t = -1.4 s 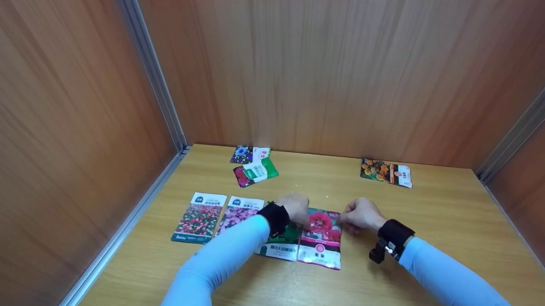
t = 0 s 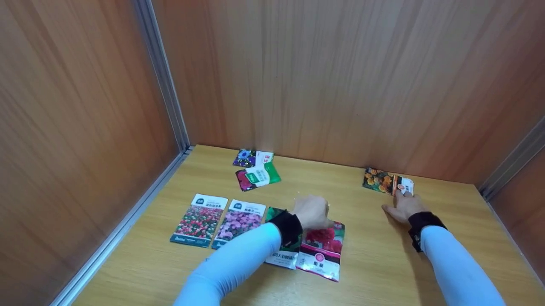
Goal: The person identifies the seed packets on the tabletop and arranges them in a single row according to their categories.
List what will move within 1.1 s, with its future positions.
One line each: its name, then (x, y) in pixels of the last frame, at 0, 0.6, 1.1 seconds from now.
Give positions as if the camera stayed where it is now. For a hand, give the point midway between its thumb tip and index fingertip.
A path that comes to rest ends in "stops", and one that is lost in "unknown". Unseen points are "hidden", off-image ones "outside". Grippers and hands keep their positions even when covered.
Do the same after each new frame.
orange marigold seed packet: (388, 183) (394, 202) (402, 209)
left hand: (325, 224) (341, 215) (340, 215)
right hand: (387, 198) (396, 203) (403, 214)

